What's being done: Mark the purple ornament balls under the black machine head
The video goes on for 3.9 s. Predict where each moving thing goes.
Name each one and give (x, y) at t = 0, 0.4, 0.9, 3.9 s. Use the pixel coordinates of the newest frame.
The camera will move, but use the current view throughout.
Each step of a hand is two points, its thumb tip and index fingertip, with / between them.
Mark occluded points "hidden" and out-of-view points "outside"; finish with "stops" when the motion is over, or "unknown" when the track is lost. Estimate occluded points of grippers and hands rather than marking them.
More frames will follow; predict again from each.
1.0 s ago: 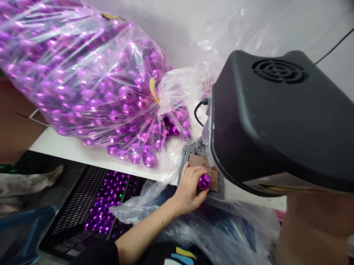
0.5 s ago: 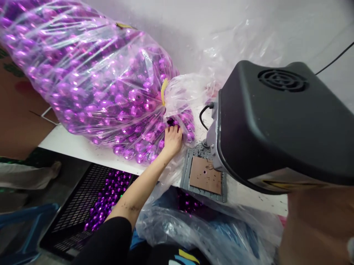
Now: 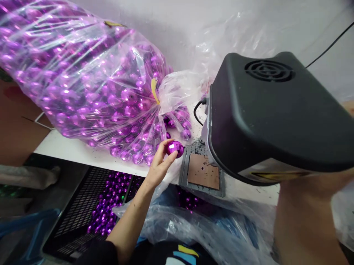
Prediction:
purple faceted ornament ball: (175, 149) (191, 163) (200, 166) hidden
purple faceted ornament ball: hidden (175, 144) (175, 144) (184, 157)
left hand: (175, 151)/(173, 139) (188, 161)/(192, 155) (205, 173)/(202, 159) (187, 166)/(183, 148)

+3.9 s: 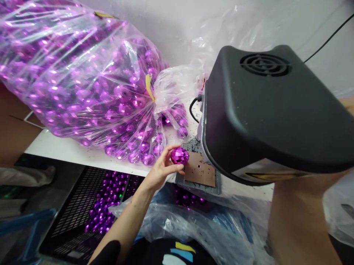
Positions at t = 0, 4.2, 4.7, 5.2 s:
purple faceted ornament ball: (179, 156) (178, 200) hidden hidden
left hand: (183, 164)/(180, 146) (154, 177)/(156, 171) (123, 151)/(129, 143) (171, 153)/(175, 143)

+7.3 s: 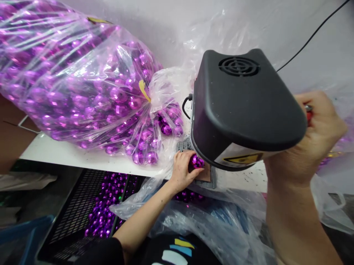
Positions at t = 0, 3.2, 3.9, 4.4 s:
purple faceted ornament ball: (166, 130) (166, 131) (200, 184) (190, 186)
left hand: (202, 168)/(198, 156) (169, 137)/(166, 125) (191, 182)/(188, 168) (189, 183)/(193, 178)
right hand: (285, 98)/(268, 110) (287, 109)/(271, 118) (281, 97)/(271, 113) (280, 96)/(273, 113)

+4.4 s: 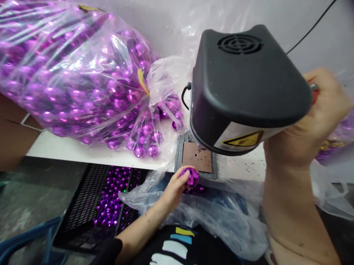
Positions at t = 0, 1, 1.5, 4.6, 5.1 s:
purple faceted ornament ball: (191, 177) (187, 152) (194, 151) (195, 163) hidden
left hand: (190, 174)/(194, 169) (190, 154)/(186, 146) (199, 158)/(195, 146) (200, 170)/(197, 154) (174, 128)/(178, 123)
right hand: (284, 75)/(276, 96) (287, 74)/(274, 98) (297, 72)/(272, 97) (296, 86)/(275, 107) unknown

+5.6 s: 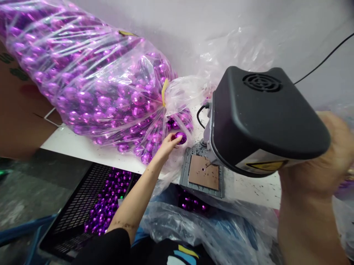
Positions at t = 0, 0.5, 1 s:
purple faceted ornament ball: (180, 138) (193, 162) (199, 162)
left hand: (183, 137)/(181, 134) (192, 155)/(193, 156) (201, 162)/(199, 159)

